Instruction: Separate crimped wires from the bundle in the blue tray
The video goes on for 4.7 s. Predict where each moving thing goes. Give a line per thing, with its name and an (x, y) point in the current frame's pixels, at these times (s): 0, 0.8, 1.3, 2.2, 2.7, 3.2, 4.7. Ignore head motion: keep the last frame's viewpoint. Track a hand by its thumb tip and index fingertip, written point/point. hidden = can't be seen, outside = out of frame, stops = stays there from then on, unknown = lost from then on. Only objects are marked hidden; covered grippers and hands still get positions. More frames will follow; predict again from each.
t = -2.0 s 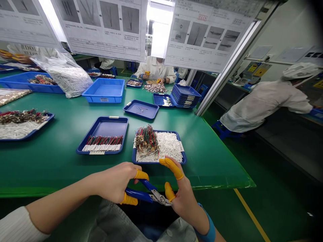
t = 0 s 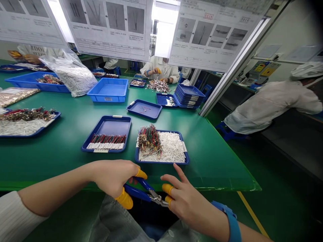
blue-handled cutting pliers: (149, 194) (150, 195) (149, 201) (150, 192) (149, 189) (147, 196) (192, 108)
left hand: (134, 207)/(144, 185) (133, 214)/(146, 188) (129, 226)/(144, 200) (132, 210)/(142, 193) unknown
right hand: (165, 199)/(176, 207) (166, 198)/(177, 208) (164, 204)/(176, 213) (163, 203)/(174, 214) (163, 207)/(175, 216) (162, 214)/(175, 224) (192, 124)/(192, 128)

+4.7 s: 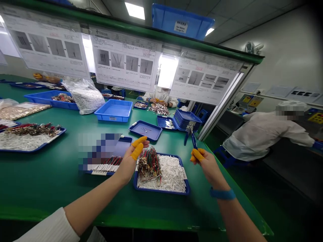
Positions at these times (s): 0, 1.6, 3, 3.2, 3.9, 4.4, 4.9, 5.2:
blue-handled cutting pliers: (191, 134) (182, 146) stops
left hand: (143, 145)/(145, 139) (136, 167)/(137, 153) (148, 183)/(149, 172) (145, 153)/(151, 146) (142, 137)/(141, 137) (149, 136)/(149, 131) (167, 194)/(159, 192) (161, 198)/(155, 192)
right hand: (192, 151)/(192, 155) (220, 179)/(208, 181) (166, 155)/(163, 156) (168, 156)/(163, 156) (170, 157)/(165, 157) (170, 156)/(165, 156) (167, 155)/(167, 153) (164, 154)/(165, 152)

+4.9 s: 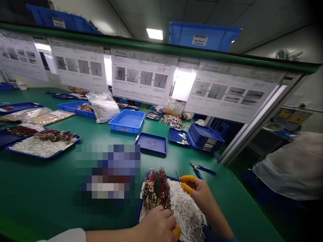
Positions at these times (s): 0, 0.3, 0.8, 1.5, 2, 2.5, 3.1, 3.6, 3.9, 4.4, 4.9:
small set of crimped wires: (180, 179) (177, 177) (173, 180) (164, 186) (168, 195) (170, 200) (167, 191) (166, 187) stops
left hand: (177, 241)/(167, 236) outside/(162, 236) (163, 234)/(159, 225) (167, 200)/(162, 212) (167, 208)/(157, 217) (169, 214)/(157, 221) (166, 199)/(162, 210) (166, 199)/(162, 210) (165, 198)/(165, 208) (167, 190)/(168, 190) (167, 192)/(170, 192)
right hand: (180, 185)/(179, 180) (176, 184)/(177, 179) (172, 185)/(173, 181) (171, 184)/(170, 184) (170, 184)/(169, 186) (171, 185)/(170, 187) (178, 184)/(177, 179) (173, 191)/(169, 189) (173, 187)/(173, 184) (166, 191)/(167, 189) (167, 193)/(167, 193)

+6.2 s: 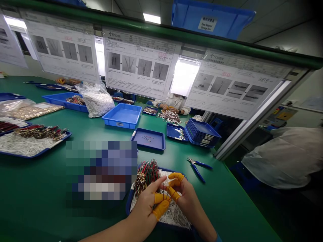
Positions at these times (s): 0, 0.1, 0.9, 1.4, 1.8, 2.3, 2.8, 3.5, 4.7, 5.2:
small set of crimped wires: (166, 192) (166, 192) (169, 200) (169, 200) (164, 189) (166, 186) (168, 188) (166, 188) (168, 190) (170, 193)
small white sleeve tube: hidden hidden hidden hidden (171, 180) (179, 179) (180, 178) (175, 181) (177, 181) (177, 180)
left hand: (168, 203)/(173, 204) (169, 204)/(175, 194) (171, 209)/(178, 206) (171, 208)/(177, 199) (168, 201)/(173, 204) (165, 200)/(167, 206) (165, 203)/(168, 208) (164, 202)/(167, 207) (167, 206)/(165, 217) (163, 215)/(158, 221)
right hand: (166, 186)/(168, 179) (166, 187)/(167, 174) (166, 185)/(166, 175) (167, 184)/(167, 175) (172, 184)/(172, 178) (181, 178)/(179, 173) (182, 177)/(180, 172) (174, 184)/(173, 172) (176, 181)/(173, 173) (179, 179)/(176, 173)

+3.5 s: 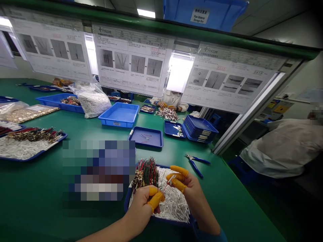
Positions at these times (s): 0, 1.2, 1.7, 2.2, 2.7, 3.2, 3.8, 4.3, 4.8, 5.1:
small set of crimped wires: (164, 185) (165, 186) (167, 190) (167, 190) (165, 189) (165, 195) (163, 190) (164, 187) (165, 190) (164, 191)
small white sleeve tube: (172, 177) (174, 177) (174, 176) (174, 176) (167, 180) (165, 193) (162, 190) hidden hidden hidden
left hand: (162, 198)/(164, 203) (164, 202)/(163, 213) (161, 211)/(156, 217) (162, 212)/(156, 218) (163, 205)/(162, 215) (164, 207)/(162, 217) (162, 201)/(162, 209) (168, 202)/(165, 203) (168, 206)/(162, 210) (170, 208)/(163, 210)
right hand: (170, 180)/(170, 169) (173, 177)/(171, 170) (176, 175)/(173, 169) (176, 175)/(173, 170) (167, 182)/(165, 175) (165, 189)/(163, 185) (163, 190)/(156, 188) (165, 185)/(166, 189) (160, 194)/(159, 191) (159, 193)/(158, 190)

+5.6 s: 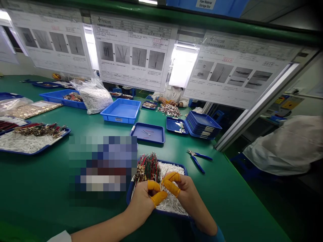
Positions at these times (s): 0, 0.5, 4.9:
left hand: (168, 193)/(160, 197) (170, 195)/(172, 211) (75, 182)/(80, 179)
right hand: (163, 185)/(163, 187) (163, 186)/(161, 184) (174, 188)/(165, 176)

